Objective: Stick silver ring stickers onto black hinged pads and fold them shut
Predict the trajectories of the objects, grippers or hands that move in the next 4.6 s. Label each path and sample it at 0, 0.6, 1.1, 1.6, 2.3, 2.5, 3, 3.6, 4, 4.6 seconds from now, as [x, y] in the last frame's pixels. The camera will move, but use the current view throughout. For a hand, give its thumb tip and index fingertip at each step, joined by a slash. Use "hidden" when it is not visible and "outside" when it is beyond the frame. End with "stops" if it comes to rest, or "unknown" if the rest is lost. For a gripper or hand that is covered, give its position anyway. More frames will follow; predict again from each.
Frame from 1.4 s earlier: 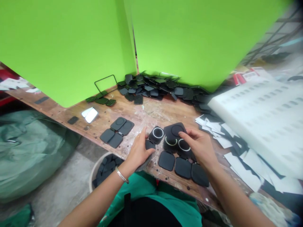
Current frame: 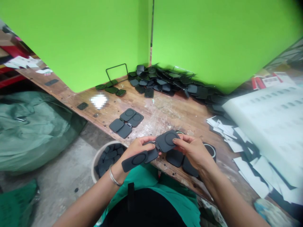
black cover sticker with embossed circle: [168, 141] [167, 142] [167, 142] [165, 142] [165, 143] [167, 145] [139, 117] [130, 114] stops
black cover sticker with embossed circle: [135, 161] [135, 162] [138, 163] [140, 164] [142, 165] [137, 164] [139, 156] [141, 146] [153, 175] [189, 137]
black hinged pad with silver ring: [158, 148] [158, 149] [157, 149] [157, 149] [157, 150] [158, 152] [133, 124] [127, 122] stops
black hinged pad with silver ring: [175, 156] [175, 156] [175, 156] [175, 156] [175, 156] [175, 156] [175, 156] [175, 156] [175, 156] [168, 138]
left hand: [158, 146]/[161, 139] [158, 147]/[160, 140] [160, 144]/[158, 141] [158, 144]/[159, 140] [158, 146]/[159, 141] [159, 147]/[162, 142] [134, 123]/[133, 120] [157, 126]/[153, 121] [160, 119]/[162, 121] [167, 149]/[169, 137]
right hand: [172, 139]/[173, 142] [170, 140]/[175, 144] [170, 140]/[175, 146] [170, 141]/[172, 147] [170, 141]/[179, 144] [167, 139]/[171, 141] [186, 130]/[183, 139] [163, 148]/[161, 144] [172, 188]/[167, 196] [201, 141]/[201, 146]

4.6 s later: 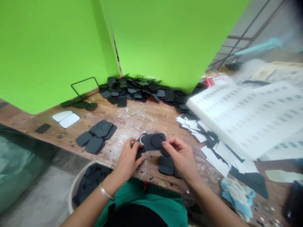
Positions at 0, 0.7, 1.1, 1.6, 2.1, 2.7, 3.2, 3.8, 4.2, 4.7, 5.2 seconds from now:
black cover sticker with embossed circle: [154, 141] [143, 153] [142, 153] [142, 153] [143, 153] [142, 153] [141, 154] [145, 154] [119, 131] [101, 125] [101, 124]
black hinged pad with silver ring: [141, 146] [125, 161] [123, 162] [125, 162] [126, 162] [127, 162] [129, 163] [133, 164] [112, 141] [95, 130] [96, 131]
left hand: [143, 157]/[143, 144] [130, 160]/[133, 150] [129, 158]/[134, 150] [131, 158]/[135, 150] [131, 155]/[134, 150] [131, 156]/[134, 149] [130, 157]/[134, 150] [133, 157]/[136, 150] [108, 139]/[110, 133] [96, 133]/[96, 128] [142, 152]/[146, 149]
right hand: [163, 142]/[165, 147] [147, 149]/[151, 150] [143, 149]/[148, 150] [143, 149]/[149, 151] [143, 150]/[150, 153] [143, 149]/[149, 154] [145, 149]/[149, 154] [142, 147]/[148, 148] [155, 138]/[157, 144] [169, 142]/[170, 147] [188, 130]/[187, 132]

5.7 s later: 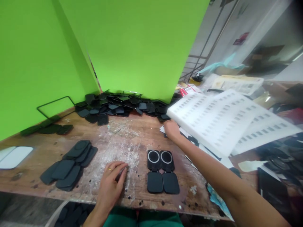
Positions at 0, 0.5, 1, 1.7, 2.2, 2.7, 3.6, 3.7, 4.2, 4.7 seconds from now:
black hinged pad with silver ring: [154, 172] [154, 172] [154, 172] [154, 172] [154, 172] [154, 172] [154, 172] [154, 172] [156, 170] [131, 174]
black sticker sheet with white backing: hidden hidden hidden [154, 143] [137, 179] [130, 193] [113, 159] stops
black cover sticker with embossed circle: hidden hidden hidden [159, 143] [135, 170] [121, 193] [142, 170] [145, 164] [168, 148] [148, 166]
left hand: [125, 169]/[128, 165] [125, 170]/[129, 166] [125, 170]/[129, 167] [124, 169]/[124, 160] [123, 176]/[126, 173] [121, 180]/[124, 175] [132, 169]/[137, 175] [141, 167]/[144, 170] [161, 186]/[164, 172] [134, 188]/[128, 165]
right hand: [166, 126]/[164, 128] [165, 134]/[167, 133] [173, 132]/[174, 134] [162, 136]/[161, 137] [136, 159]/[135, 158] [122, 176]/[123, 181] [154, 171]/[150, 165] [157, 166]/[155, 154] [169, 151]/[170, 153] [150, 166]/[150, 167]

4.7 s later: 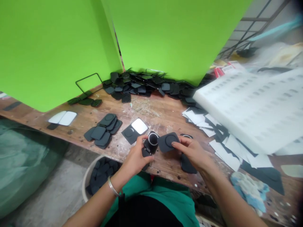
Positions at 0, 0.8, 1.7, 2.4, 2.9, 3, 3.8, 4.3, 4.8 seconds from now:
black hinged pad with silver ring: [150, 146] [141, 162] [143, 162] [143, 162] [149, 167] [148, 166] [93, 130] [88, 133] hidden
black cover sticker with embossed circle: [169, 142] [154, 152] [156, 152] [155, 151] [160, 156] [159, 155] [102, 120] [100, 124] [102, 126]
left hand: [152, 157]/[148, 139] [149, 158]/[155, 152] [150, 155]/[155, 151] [150, 156]/[155, 150] [152, 160]/[158, 153] [152, 160]/[158, 152] [95, 125]/[100, 122] [99, 131]/[98, 132] [103, 137]/[99, 134]
right hand: [171, 142]/[170, 143] [155, 151]/[156, 152] [156, 152]/[159, 154] [158, 150]/[160, 156] [162, 154]/[173, 158] [162, 154]/[175, 156] [153, 149]/[157, 152] [102, 140]/[105, 141] [107, 135]/[109, 137]

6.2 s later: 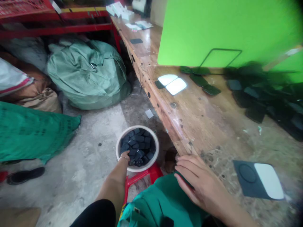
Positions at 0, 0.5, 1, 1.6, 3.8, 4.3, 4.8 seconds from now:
plain black hinged pad: [205, 85] [205, 85] [205, 85] [205, 85] hidden hidden outside
plain black hinged pad: [195, 71] [195, 71] [195, 71] [195, 71] hidden hidden [283, 125]
right hand: [179, 175]/[174, 171] [180, 175]/[174, 170] [178, 172]/[175, 174] [173, 173]/[175, 174] unknown

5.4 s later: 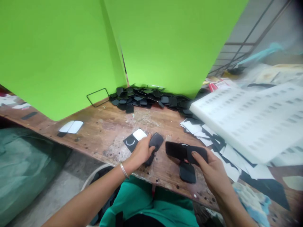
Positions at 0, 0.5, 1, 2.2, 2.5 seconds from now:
plain black hinged pad: [187, 153] [164, 165] stops
plain black hinged pad: [153, 148] [147, 155] stops
left hand: [153, 147]/[153, 135] [151, 163]/[153, 153] [156, 164]/[153, 151] [160, 163]/[161, 147] [165, 170]/[161, 148]
right hand: [192, 150]/[190, 148] [166, 179]/[158, 167] [163, 178]/[157, 167] [168, 169]/[169, 162] [165, 168]/[161, 157]

